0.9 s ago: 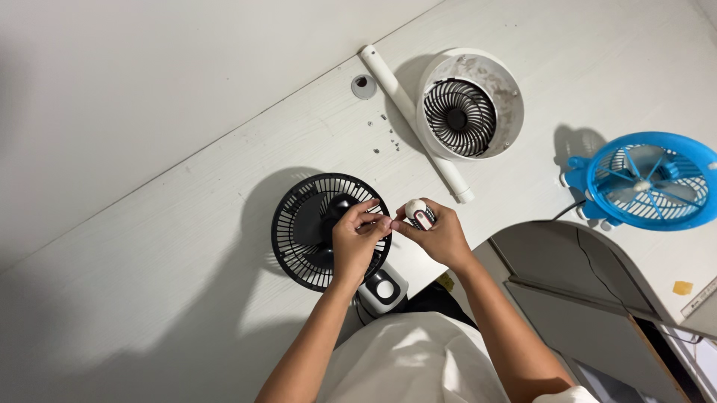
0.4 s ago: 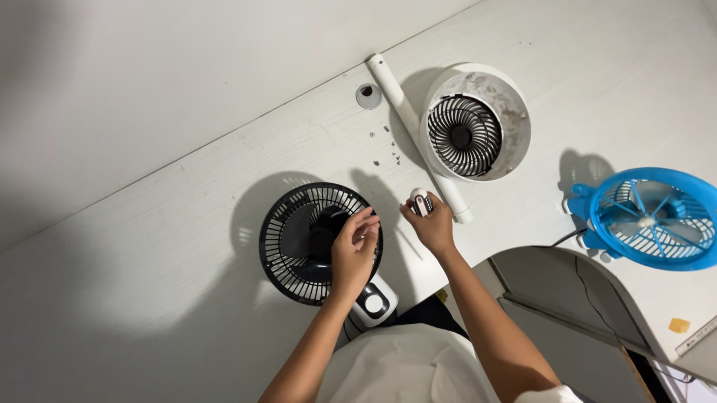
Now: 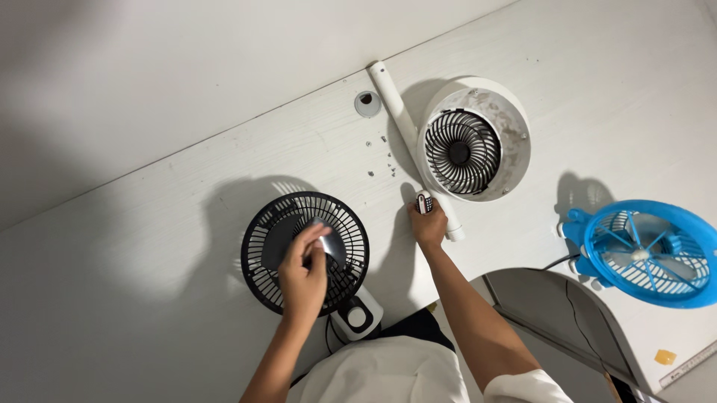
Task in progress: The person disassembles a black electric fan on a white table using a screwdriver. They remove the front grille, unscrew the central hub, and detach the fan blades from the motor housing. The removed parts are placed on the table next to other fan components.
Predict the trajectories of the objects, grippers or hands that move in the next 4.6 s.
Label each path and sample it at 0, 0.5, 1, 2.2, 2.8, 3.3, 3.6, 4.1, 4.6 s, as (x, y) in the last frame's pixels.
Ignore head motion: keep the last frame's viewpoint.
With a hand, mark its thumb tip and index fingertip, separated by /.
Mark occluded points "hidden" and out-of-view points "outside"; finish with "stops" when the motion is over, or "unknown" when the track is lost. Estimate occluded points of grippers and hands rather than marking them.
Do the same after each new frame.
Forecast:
red and white screwdriver: (423, 206) (433, 228) (412, 267) (347, 281) (333, 286) (325, 291) (333, 285) (326, 287) (322, 294)
black fan blades: (305, 247) (313, 252) (320, 243) (319, 247) stops
left hand: (321, 242)/(322, 224) (311, 256)/(314, 244) (328, 253)/(313, 231) (327, 259)/(313, 237) (323, 262)/(316, 239) (311, 262)/(324, 242) (315, 269)/(324, 266) (332, 289)/(330, 273) (329, 295)/(337, 276)
right hand: (410, 205)/(422, 203) (418, 210)/(424, 214) (432, 254)/(443, 254) (335, 281)/(348, 268) (314, 291)/(332, 273) (325, 306)/(312, 295) (350, 293)/(322, 283) (340, 302)/(316, 271) (314, 312)/(296, 292)

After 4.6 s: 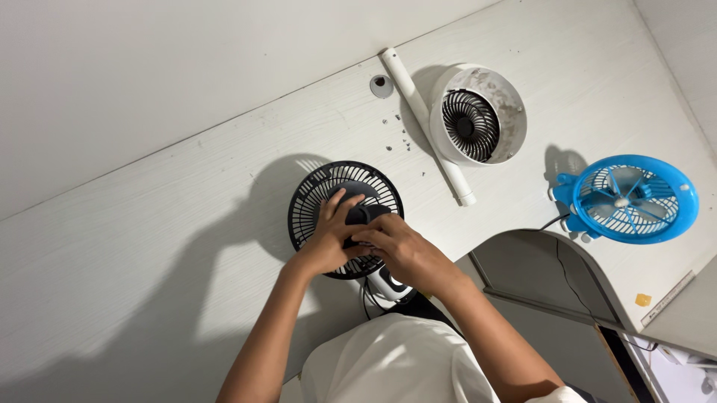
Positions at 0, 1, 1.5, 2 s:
right hand: (374, 255)/(357, 236) (380, 260)/(365, 233) (400, 254)/(367, 246) (382, 252)/(374, 227)

